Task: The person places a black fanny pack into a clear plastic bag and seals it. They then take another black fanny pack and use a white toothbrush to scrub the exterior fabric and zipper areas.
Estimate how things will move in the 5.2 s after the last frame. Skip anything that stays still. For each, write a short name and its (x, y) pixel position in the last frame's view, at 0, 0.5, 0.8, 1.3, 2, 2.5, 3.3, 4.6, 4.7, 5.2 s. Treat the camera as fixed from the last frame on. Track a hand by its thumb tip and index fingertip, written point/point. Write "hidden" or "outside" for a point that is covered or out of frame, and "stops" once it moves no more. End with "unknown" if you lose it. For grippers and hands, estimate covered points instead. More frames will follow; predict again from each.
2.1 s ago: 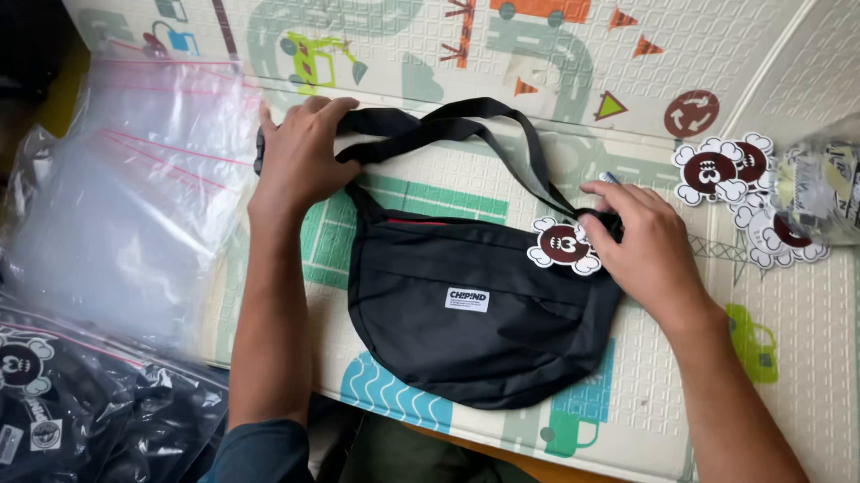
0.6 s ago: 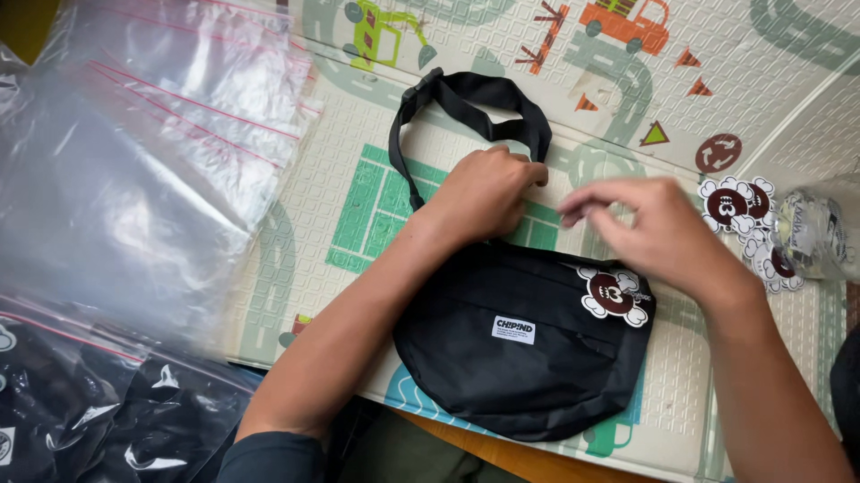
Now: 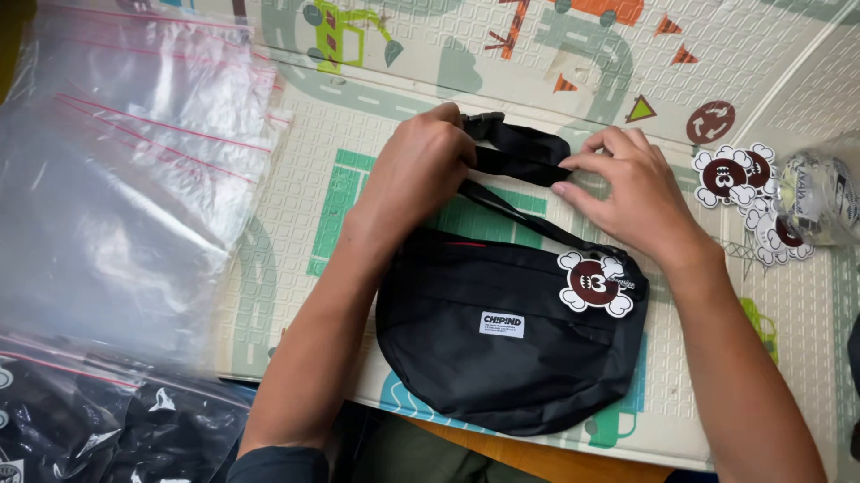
black fanny pack with skull tag: (508, 331) (488, 287) (493, 285) (491, 287) (490, 288) (486, 287) (489, 275) (507, 299) (525, 287) (542, 287)
left hand: (453, 167)/(467, 173) (443, 144)/(466, 142) (488, 149)/(483, 169) (479, 192)/(490, 186) (472, 187)/(452, 170) (439, 168)/(447, 155) (457, 154)/(455, 151) (499, 220)/(501, 212) (522, 211)/(531, 201) (571, 221)/(579, 215)
right hand: (566, 187)/(566, 171) (596, 188)/(612, 173) (589, 186)/(591, 172) (551, 220)/(559, 199) (559, 216)/(596, 136) (572, 223)/(572, 208) (583, 213)/(612, 223) (566, 218)/(585, 212) (575, 224)/(594, 218) (564, 252)/(583, 241)

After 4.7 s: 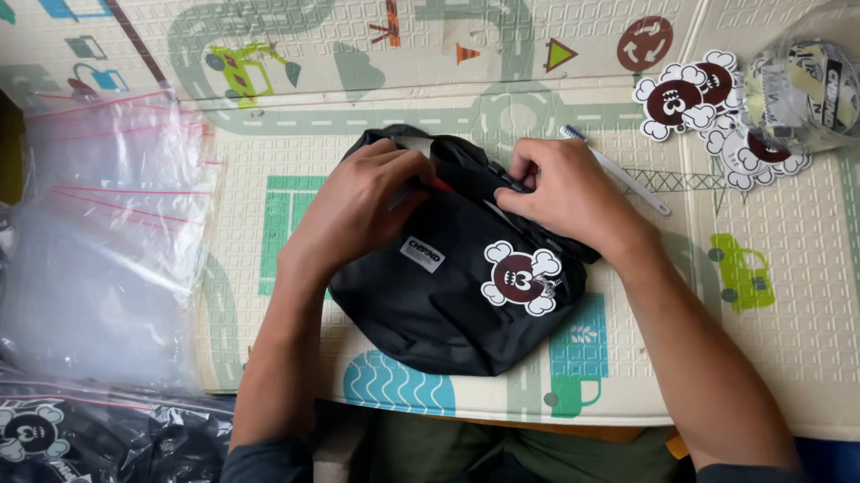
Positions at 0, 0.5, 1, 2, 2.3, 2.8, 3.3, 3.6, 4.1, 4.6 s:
black fanny pack with skull tag: (451, 271) (454, 271) (446, 273) (456, 261) (460, 253) (454, 242) (447, 247) (449, 240) (451, 240) (454, 230)
left hand: (426, 198)/(425, 188) (451, 202)/(455, 195) (463, 193)/(458, 185) (421, 180)/(401, 179) (404, 182)/(395, 188) (429, 187)/(438, 142) (468, 231)/(469, 166) (475, 216)/(469, 146) (464, 228)/(436, 157) (284, 199)/(285, 171)
right hand: (498, 196)/(521, 184) (487, 228)/(506, 212) (486, 278)/(462, 246) (496, 206)/(477, 185) (503, 179)/(521, 182) (476, 169)/(471, 143) (460, 211)/(472, 154) (472, 188)/(471, 141) (467, 191)/(477, 125) (435, 260)/(437, 186)

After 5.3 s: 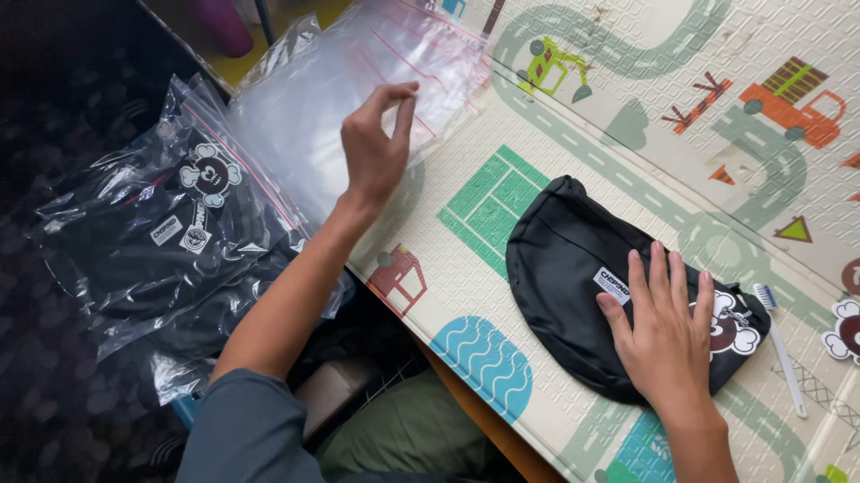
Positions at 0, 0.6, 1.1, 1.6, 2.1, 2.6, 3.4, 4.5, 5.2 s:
black fanny pack with skull tag: (622, 291) (624, 297) (617, 292) (617, 297) (616, 311) (597, 292) (569, 278) (562, 235) (537, 173)
clear plastic zip bag: (352, 121) (511, 121) (520, 118) (512, 118) (526, 112) (540, 132) (536, 144) (553, 159) (550, 170)
left hand: (414, 98)/(416, 97) (528, 217)/(516, 203) (540, 193)/(535, 189) (488, 108)/(473, 97) (520, 185)/(553, 151) (498, 258)/(591, 233) (463, 267)/(581, 232) (535, 232)/(619, 132) (568, 265)/(675, 180)
right hand: (602, 300)/(635, 254) (599, 299)/(635, 255) (620, 265)/(633, 239) (580, 195)/(580, 196) (612, 267)/(618, 267) (601, 213)/(609, 222) (604, 247)/(591, 213) (683, 266)/(681, 238) (594, 208)/(609, 195)

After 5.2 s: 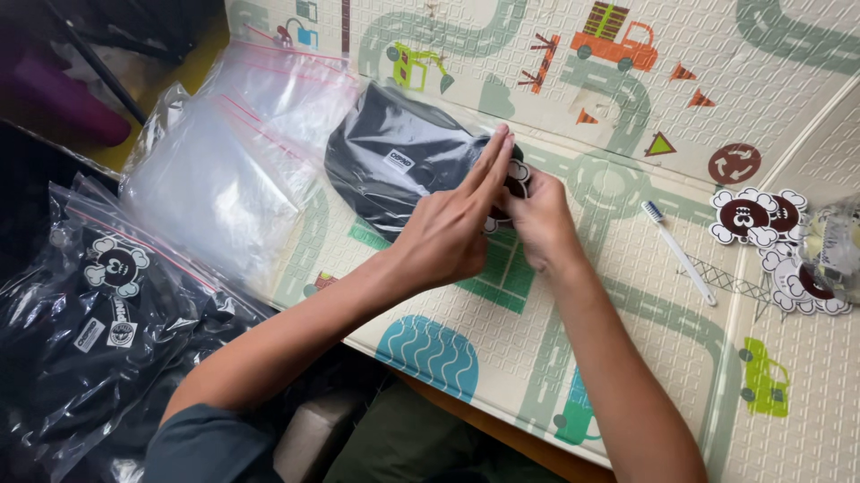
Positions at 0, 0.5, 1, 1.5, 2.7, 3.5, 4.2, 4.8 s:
black fanny pack with skull tag: (417, 168) (447, 178) (447, 209) (430, 208) (443, 207) stops
clear plastic zip bag: (410, 164) (440, 176) (455, 213) (442, 208) (451, 207) (447, 211) stops
left hand: (461, 242)/(513, 139) (541, 271)/(587, 168) (545, 207)/(545, 161) (549, 185)/(553, 147) (555, 185)/(547, 167) (557, 188)/(551, 175) (570, 165)/(570, 165) (575, 167)/(571, 167)
right hand: (476, 182)/(487, 166) (539, 179)/(532, 176) (549, 207)/(565, 220) (552, 221)/(550, 216) (556, 225)/(556, 199) (560, 184)/(565, 182) (571, 180)/(566, 186) (575, 197)/(576, 194)

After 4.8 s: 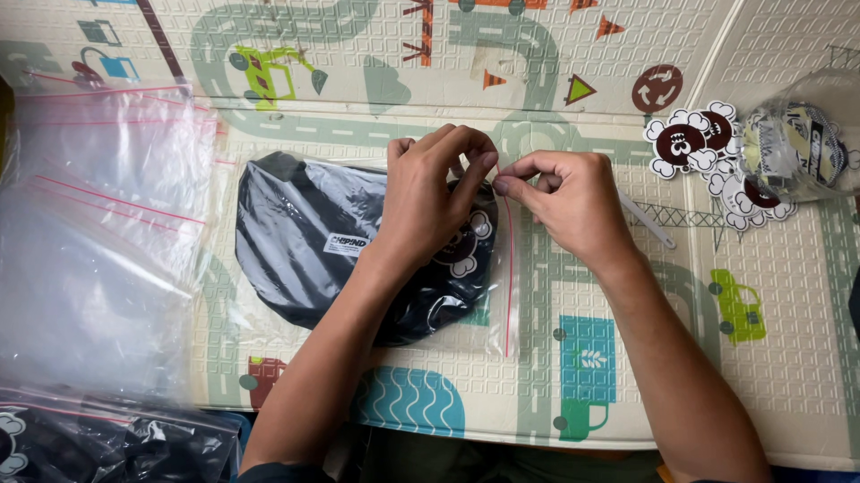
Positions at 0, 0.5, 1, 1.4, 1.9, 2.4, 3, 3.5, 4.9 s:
black fanny pack with skull tag: (363, 248) (364, 247) (364, 247) (366, 248) (367, 248) (366, 248) (367, 247) (367, 247) (339, 240)
clear plastic zip bag: (372, 248) (373, 247) (373, 247) (374, 248) (375, 248) (375, 248) (374, 248) (375, 248) (346, 241)
left hand: (495, 156)/(491, 157) (496, 159)/(491, 161) (495, 158)/(487, 164) (496, 161)/(486, 174) (495, 163)/(495, 167) (496, 166)/(496, 167) (493, 164)/(493, 167) (495, 164)/(490, 170) (448, 129)/(438, 134)
right hand: (504, 182)/(504, 177) (502, 180)/(500, 180) (499, 175)/(498, 173) (495, 181)/(497, 174) (499, 182)/(501, 175) (504, 181)/(504, 178) (506, 176)/(499, 172) (501, 170)/(494, 171) (480, 195)/(485, 202)

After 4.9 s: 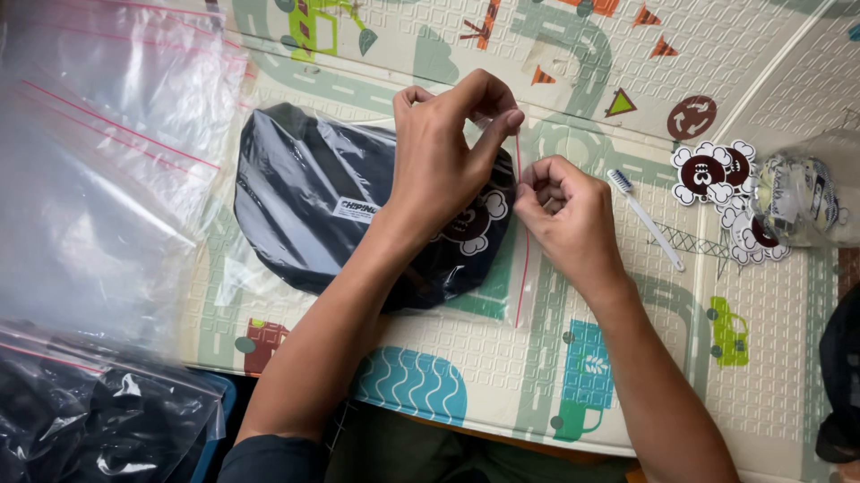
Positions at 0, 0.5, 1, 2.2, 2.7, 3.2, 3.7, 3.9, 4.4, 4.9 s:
black fanny pack with skull tag: (374, 211) (350, 206) (369, 210) (464, 229) (462, 229) (466, 231) (470, 232) (474, 235) stops
clear plastic zip bag: (380, 212) (355, 208) (372, 214) (478, 232) (473, 232) (474, 231) (476, 235) (486, 241) (479, 239) (491, 244)
left hand: (515, 116)/(505, 119) (486, 83)/(473, 92) (518, 99)/(502, 107) (496, 276)/(493, 174) (497, 277)/(492, 181) (492, 301)/(486, 184) (493, 283)/(471, 173) (498, 277)/(486, 195) (611, 338)/(605, 340) (603, 345)/(611, 349)
right hand: (521, 189)/(525, 197) (507, 221)/(507, 222) (520, 276)/(520, 282) (534, 242)/(514, 167) (512, 237)/(510, 183) (472, 259)/(487, 171) (477, 252)/(485, 181) (545, 235)/(551, 174) (616, 313)/(604, 317) (622, 323)/(608, 310)

